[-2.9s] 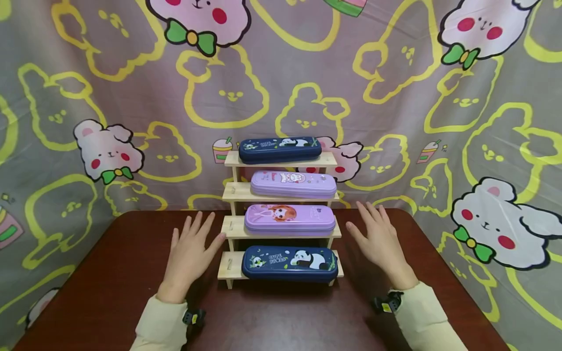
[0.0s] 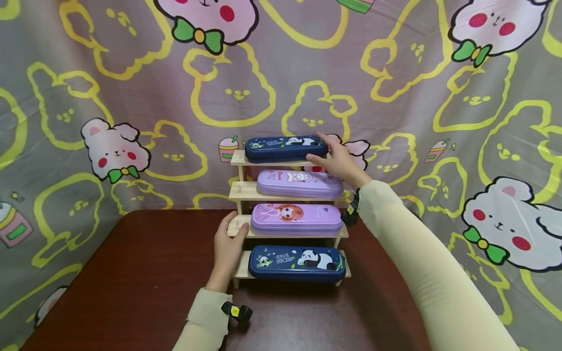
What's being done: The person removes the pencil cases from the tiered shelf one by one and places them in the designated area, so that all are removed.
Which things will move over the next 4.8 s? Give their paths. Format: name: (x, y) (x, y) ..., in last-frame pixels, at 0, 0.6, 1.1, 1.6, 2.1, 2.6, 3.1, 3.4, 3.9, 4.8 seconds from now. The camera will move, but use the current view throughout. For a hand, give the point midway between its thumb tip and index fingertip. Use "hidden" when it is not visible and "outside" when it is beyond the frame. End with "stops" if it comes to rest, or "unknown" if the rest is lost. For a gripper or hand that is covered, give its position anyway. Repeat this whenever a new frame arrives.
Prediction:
navy panda pencil case: (287, 149) (288, 149) (299, 150) (321, 155) (338, 157) (362, 163) (380, 169) (390, 172) (397, 188) (391, 214)
right hand: (311, 144) (314, 147) (328, 149) (352, 154) (369, 159) (394, 166) (414, 175) (425, 181) (431, 196) (422, 221)

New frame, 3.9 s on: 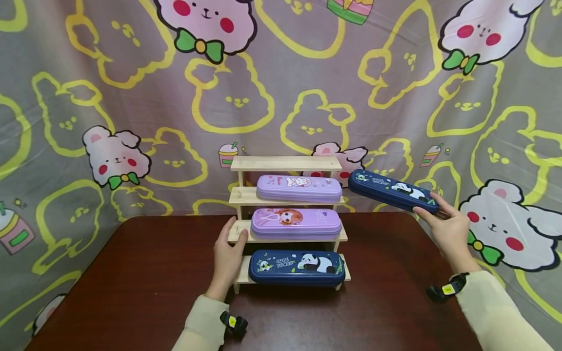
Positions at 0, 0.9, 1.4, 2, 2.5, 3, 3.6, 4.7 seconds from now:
navy panda pencil case: (393, 191) (389, 217) (386, 226) stops
right hand: (426, 199) (418, 223) (414, 229) (415, 235) (419, 231) (408, 221) (381, 209) (337, 191)

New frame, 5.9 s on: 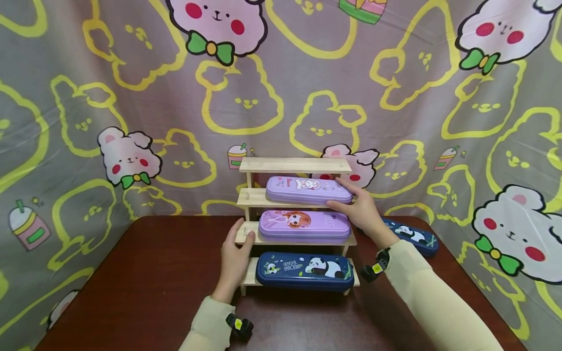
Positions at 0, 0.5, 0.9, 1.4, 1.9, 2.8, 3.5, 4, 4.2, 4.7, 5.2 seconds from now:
lavender bunny pencil case: (309, 190) (314, 192) (323, 195) (336, 199) (351, 202) (383, 209) (409, 223) (403, 239) (402, 244) (401, 250) (400, 253)
right hand: (332, 189) (337, 191) (347, 194) (361, 199) (378, 203) (412, 214) (440, 228) (431, 243) (428, 246) (425, 252) (425, 257)

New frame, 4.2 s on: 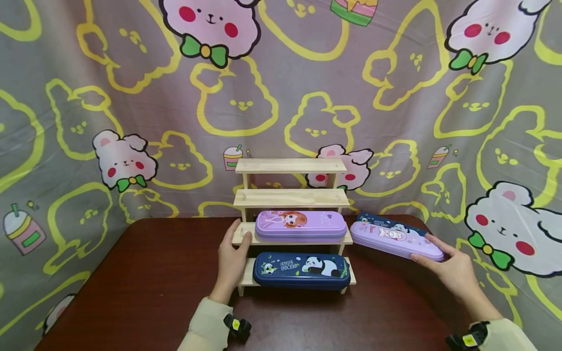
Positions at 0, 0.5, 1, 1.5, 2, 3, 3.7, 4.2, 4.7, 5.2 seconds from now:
lavender bunny pencil case: (396, 242) (396, 247) (395, 251) stops
right hand: (422, 243) (419, 249) (419, 254) (418, 257) (422, 250) (384, 239) (357, 231) (342, 227) (333, 224) (324, 224)

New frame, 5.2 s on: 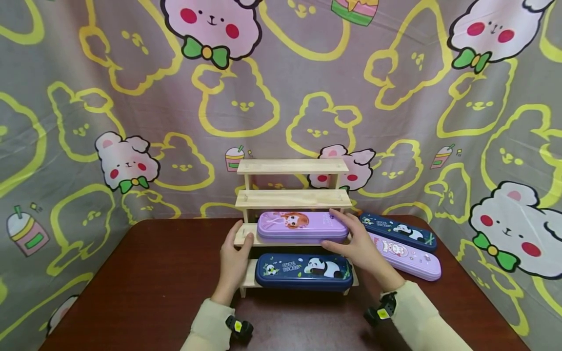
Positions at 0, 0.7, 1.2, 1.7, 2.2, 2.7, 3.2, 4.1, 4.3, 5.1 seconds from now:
purple cartoon girl pencil case: (303, 226) (307, 227) (312, 230) (319, 233) (331, 237) (347, 240) (366, 244) (402, 254) (410, 257) (411, 275)
right hand: (326, 225) (331, 227) (338, 229) (345, 234) (359, 239) (377, 241) (397, 247) (437, 261) (446, 265) (446, 279)

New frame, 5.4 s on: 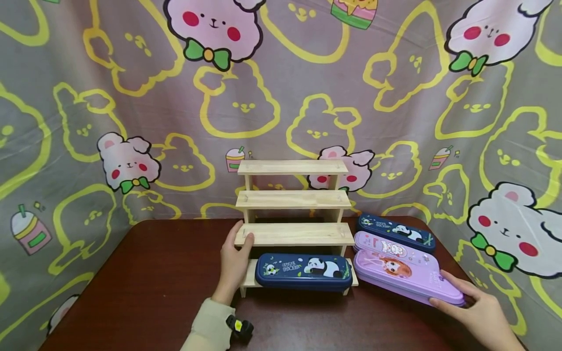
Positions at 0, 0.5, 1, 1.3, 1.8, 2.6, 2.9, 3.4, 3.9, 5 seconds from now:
right hand: (439, 282) (436, 286) (434, 291) (433, 293) (436, 281) (402, 273) (386, 273) (363, 271) (346, 267) (318, 271)

